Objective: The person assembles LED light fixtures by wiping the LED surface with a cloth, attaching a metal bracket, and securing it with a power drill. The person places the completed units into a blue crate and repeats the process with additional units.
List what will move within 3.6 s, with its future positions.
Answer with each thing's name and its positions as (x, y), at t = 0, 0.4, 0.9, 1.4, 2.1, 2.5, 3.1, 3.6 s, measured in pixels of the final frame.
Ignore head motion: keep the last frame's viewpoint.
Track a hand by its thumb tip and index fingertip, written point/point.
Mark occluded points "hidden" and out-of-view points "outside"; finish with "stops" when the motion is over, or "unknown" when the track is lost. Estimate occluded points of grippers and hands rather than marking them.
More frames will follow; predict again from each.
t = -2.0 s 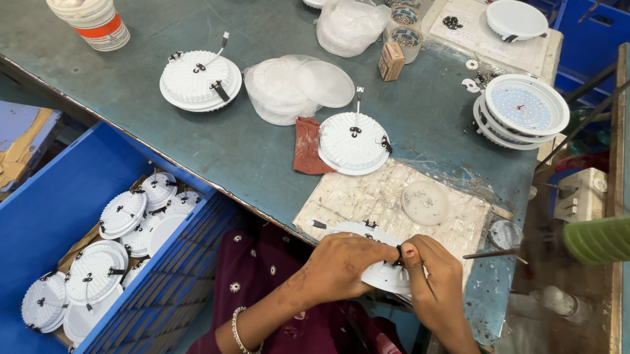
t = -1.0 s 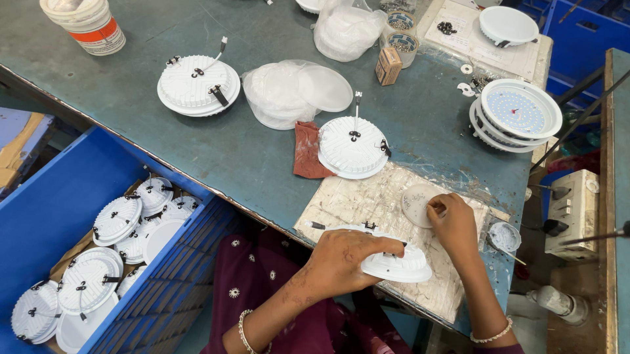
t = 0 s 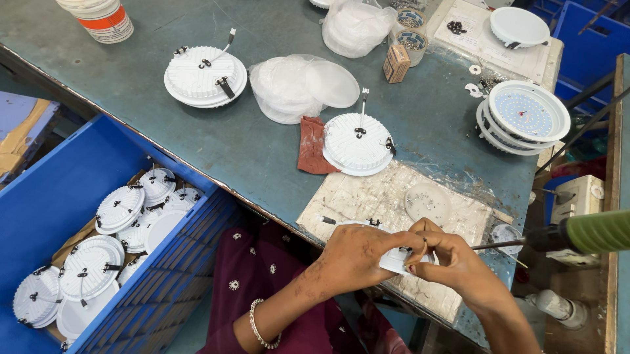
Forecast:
green electric screwdriver: (589, 234) (589, 234) (589, 234) (620, 285) (553, 310) (542, 305) (532, 302) (487, 312)
left hand: (389, 268)/(416, 245) (399, 263)/(415, 242) (403, 271)/(418, 246) (399, 279)/(411, 252) (401, 278)/(406, 254) (399, 275)/(406, 251) (403, 277)/(410, 252) (408, 278)/(417, 245)
right hand: (414, 272)/(409, 265) (411, 263)/(409, 256) (410, 269)/(425, 257) (609, 301)/(609, 292) outside outside (628, 318)/(623, 320) (616, 308)/(598, 336)

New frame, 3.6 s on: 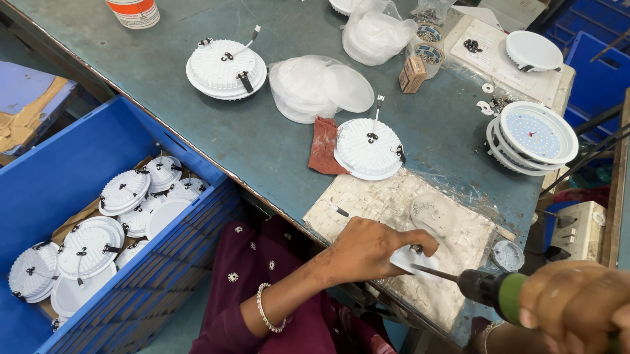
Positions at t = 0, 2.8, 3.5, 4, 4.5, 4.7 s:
white round light fixture: (406, 256) (272, 133) stops
white round light fixture: (224, 66) (49, 165) (54, 248) (83, 238) stops
white round light fixture: (226, 91) (77, 151) (41, 259) (137, 185) (156, 177) (161, 178)
left hand: (416, 279)/(427, 247) outside outside (91, 173)/(72, 179) (119, 154)/(103, 159) (127, 151)/(111, 156)

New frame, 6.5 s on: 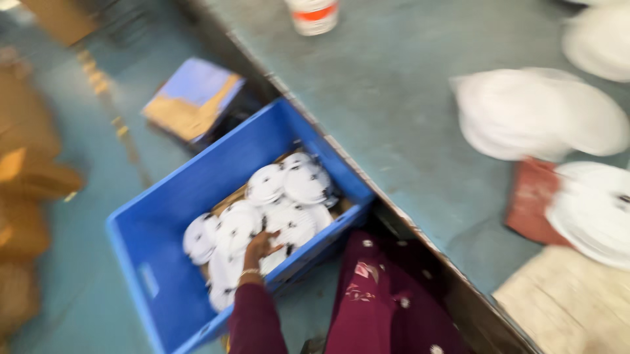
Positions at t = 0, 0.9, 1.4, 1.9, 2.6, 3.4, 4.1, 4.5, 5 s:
white round light fixture: (285, 231) (298, 223) stops
reddish-brown cloth: (534, 201) (534, 201) (534, 201) (534, 201) (534, 201) (537, 196) (568, 339) (535, 323) (570, 352)
left hand: (294, 219)/(284, 227) (401, 226)/(404, 225) (577, 271)/(566, 275) (578, 273)/(566, 277) (578, 274)/(569, 279) (590, 247)/(579, 241) outside outside outside
right hand: (586, 315)/(592, 320) outside outside outside outside outside outside outside outside

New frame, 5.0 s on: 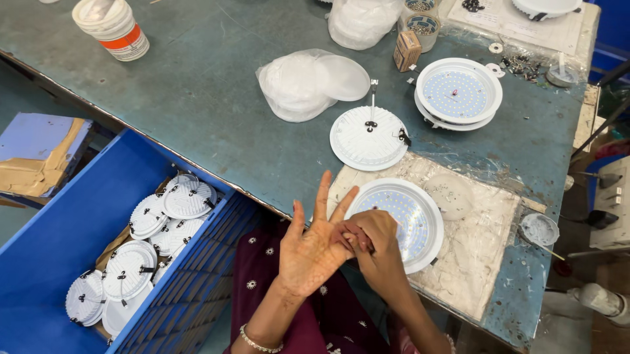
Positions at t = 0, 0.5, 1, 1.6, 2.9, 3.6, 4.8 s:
reddish-brown cloth: (352, 234) (358, 226) (317, 248) (340, 250) (358, 233) (397, 243) (379, 204)
left hand: (288, 195)/(326, 170) (294, 214)/(341, 183) (238, 223)/(268, 174) (248, 245)/(290, 191) (282, 241)/(325, 193) (255, 221)/(300, 182) (348, 275)/(354, 227)
right hand: (346, 233)/(345, 225) (357, 224)/(351, 224) (319, 253)/(324, 227) (338, 220)/(330, 214) (350, 223)/(344, 210) (419, 216)/(393, 210) (385, 180)/(382, 164)

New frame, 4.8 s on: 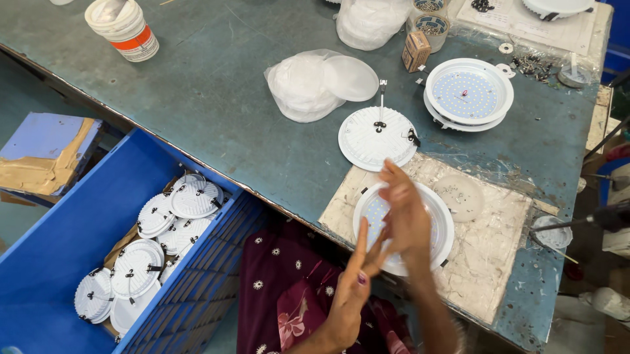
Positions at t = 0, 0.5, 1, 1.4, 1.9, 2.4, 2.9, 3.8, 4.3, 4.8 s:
open light fixture with exposed LEDs: (404, 228) (398, 226) (396, 224) (395, 225) (390, 226) (387, 224) stops
reddish-brown cloth: (391, 205) (423, 223) (365, 234) (379, 214) (401, 206) (378, 203) (398, 211) (376, 200) (377, 199) (375, 204)
left hand: (362, 275)/(367, 228) (361, 194)/(354, 205) (357, 191)/(352, 206) (356, 193)/(350, 207) (352, 193)/(347, 206) (347, 193)/(345, 203) (344, 194)/(341, 206) (351, 198)/(342, 209) stops
right hand: (398, 180)/(395, 164) (418, 210)/(419, 206) (357, 235)/(355, 226) (377, 216)/(370, 207) (399, 203)/(396, 190) (376, 201)/(373, 194) (393, 207)/(385, 199) (377, 196)/(371, 191) (375, 197)/(372, 193) (372, 194)/(375, 193)

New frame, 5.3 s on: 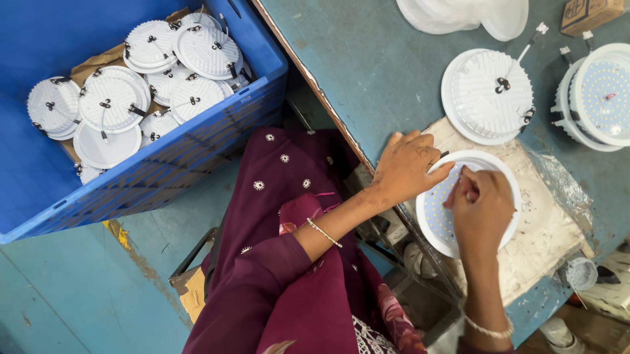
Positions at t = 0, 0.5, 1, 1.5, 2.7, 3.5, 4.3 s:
open light fixture with exposed LEDs: (468, 204) (466, 203) (466, 203) (464, 207) (481, 216) (486, 227) (486, 227)
reddish-brown cloth: (463, 189) (464, 190) (465, 189) (498, 227) (584, 278) (614, 310) outside
left hand: (451, 167)/(431, 168) (447, 169)/(432, 167) (447, 169)/(431, 166) (450, 172)/(433, 169) (458, 162)/(443, 169) (468, 170)/(452, 174) (469, 176)/(454, 179)
right hand: (467, 176)/(469, 172) (468, 175)/(470, 178) (465, 174)/(463, 184) (509, 206)/(508, 200) (582, 280)/(601, 273) (615, 318)/outside outside

